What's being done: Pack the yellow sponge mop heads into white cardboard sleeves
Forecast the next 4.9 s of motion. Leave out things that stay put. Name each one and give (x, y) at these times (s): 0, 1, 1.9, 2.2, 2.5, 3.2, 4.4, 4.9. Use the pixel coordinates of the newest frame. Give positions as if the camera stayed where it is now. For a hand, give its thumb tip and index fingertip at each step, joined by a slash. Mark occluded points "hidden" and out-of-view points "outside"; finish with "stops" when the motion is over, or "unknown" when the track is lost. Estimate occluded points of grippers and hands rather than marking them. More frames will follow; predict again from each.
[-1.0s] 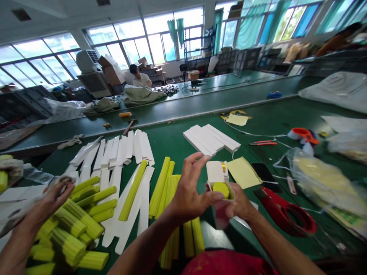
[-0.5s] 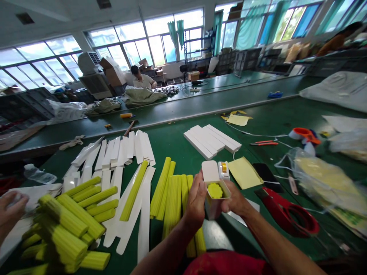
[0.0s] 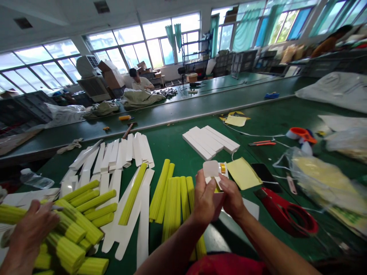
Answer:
white cardboard sleeve: (214, 191) (218, 197) (216, 202) (215, 194) (214, 191) (210, 192) (208, 187) (208, 190)
left hand: (213, 179)/(213, 170) (219, 187)/(223, 175) (216, 189)/(219, 174) (211, 183)/(214, 172) (209, 185)/(214, 174) (208, 183)/(213, 172) (210, 183)/(204, 162) (208, 190)/(209, 168)
right hand: (218, 181)/(207, 176) (207, 191)/(216, 172) (207, 195)/(207, 170) (230, 170)/(227, 172) (224, 171)/(223, 173) (224, 176)/(223, 178) (208, 174)/(214, 177) (208, 174)/(215, 175)

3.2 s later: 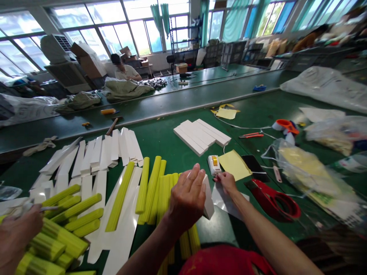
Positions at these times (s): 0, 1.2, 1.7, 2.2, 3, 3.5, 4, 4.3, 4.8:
white cardboard sleeve: (208, 199) (204, 191) (204, 194) (195, 179) (183, 149) stops
white cardboard sleeve: (124, 146) (124, 146) (124, 146) (124, 146) (124, 146) (124, 146) (124, 144) (124, 143) (181, 166)
left hand: (203, 185)/(209, 172) (206, 183)/(199, 162) (204, 191)/(204, 168) (189, 174)/(185, 151) (148, 180)/(143, 180) (137, 174)/(133, 176) unknown
right hand: (216, 170)/(216, 172) (203, 174)/(209, 177) (203, 174)/(210, 174) (199, 198)/(201, 184) (191, 166)/(190, 159) (181, 178)/(182, 173) (186, 181)/(184, 178) (181, 170)/(180, 165) (195, 201)/(181, 153)

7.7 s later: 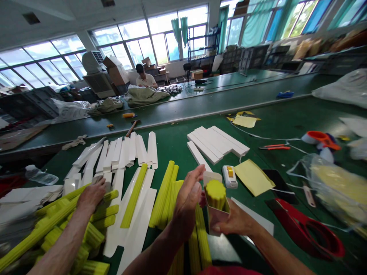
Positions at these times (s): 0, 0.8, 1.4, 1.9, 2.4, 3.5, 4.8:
white cardboard sleeve: (217, 217) (220, 203) (220, 205) (219, 204) (217, 203) (221, 210) (217, 206)
left hand: (197, 181)/(201, 167) (215, 187)/(215, 176) (217, 199)/(222, 182) (216, 194)/(222, 178) (215, 195)/(223, 184) (214, 203)/(221, 187) (210, 193)/(215, 180)
right hand: (213, 231)/(200, 200) (224, 190)/(213, 178) (239, 192)/(222, 183) (207, 199)/(214, 175) (205, 202)/(211, 174) (232, 175)/(231, 178) (231, 183)/(230, 187)

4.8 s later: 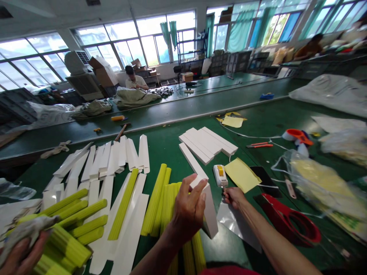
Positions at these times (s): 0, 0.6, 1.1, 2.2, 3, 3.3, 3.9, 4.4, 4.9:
white cardboard sleeve: (208, 206) (209, 208) (211, 207) (192, 170) (191, 162) stops
white cardboard sleeve: (144, 153) (144, 153) (144, 153) (144, 153) (142, 147) (146, 140) (206, 193) (210, 205) (212, 219)
yellow sponge mop head: (154, 199) (154, 199) (154, 199) (154, 199) (154, 199) (154, 199) (154, 199) (154, 177) (153, 144)
left hand: (201, 194)/(206, 181) (203, 189)/(193, 168) (205, 193)/(199, 173) (167, 184)/(159, 176) (150, 159)/(147, 156) (146, 141)/(148, 142) (166, 156)/(162, 159) (156, 158)/(152, 166) (131, 130)/(140, 132)
right hand: (222, 182)/(221, 185) (203, 182)/(204, 188) (201, 183)/(210, 183) (198, 183)/(199, 178) (193, 169)/(194, 163) (187, 168)/(191, 155) (199, 192)/(198, 170) (215, 209)/(201, 193) (215, 219)/(199, 201)

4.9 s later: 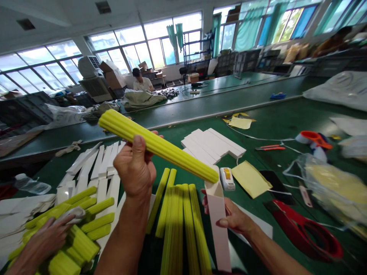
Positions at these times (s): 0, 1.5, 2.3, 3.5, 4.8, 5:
white cardboard sleeve: (218, 225) (220, 243) (214, 247) (212, 232) (215, 208) (216, 206)
yellow sponge mop head: (159, 147) (152, 155) (180, 161) (218, 158) (220, 201) (218, 206)
left hand: (138, 132)/(146, 135) (149, 147)/(157, 130) (175, 128)/(177, 130) (235, 159)/(216, 151) (216, 188)/(211, 174) (210, 190)/(209, 177)
right hand: (222, 225)/(205, 204) (230, 243)/(199, 205) (220, 265)/(202, 235) (205, 232)/(203, 214) (228, 193)/(213, 188) (219, 192)/(212, 187)

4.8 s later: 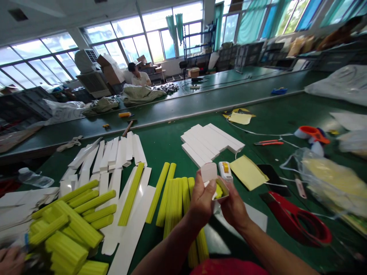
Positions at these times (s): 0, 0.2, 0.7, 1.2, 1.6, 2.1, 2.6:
left hand: (214, 179)/(210, 166) (209, 180)/(207, 169) (218, 195)/(215, 176) (216, 191)/(220, 178) (218, 193)/(219, 177) (215, 187)/(218, 172) (207, 186)/(211, 172)
right hand: (226, 184)/(211, 179) (217, 183)/(210, 178) (230, 179)/(217, 175) (203, 199)/(210, 175) (204, 195)/(206, 175) (207, 193)/(206, 178) (226, 169)/(224, 166)

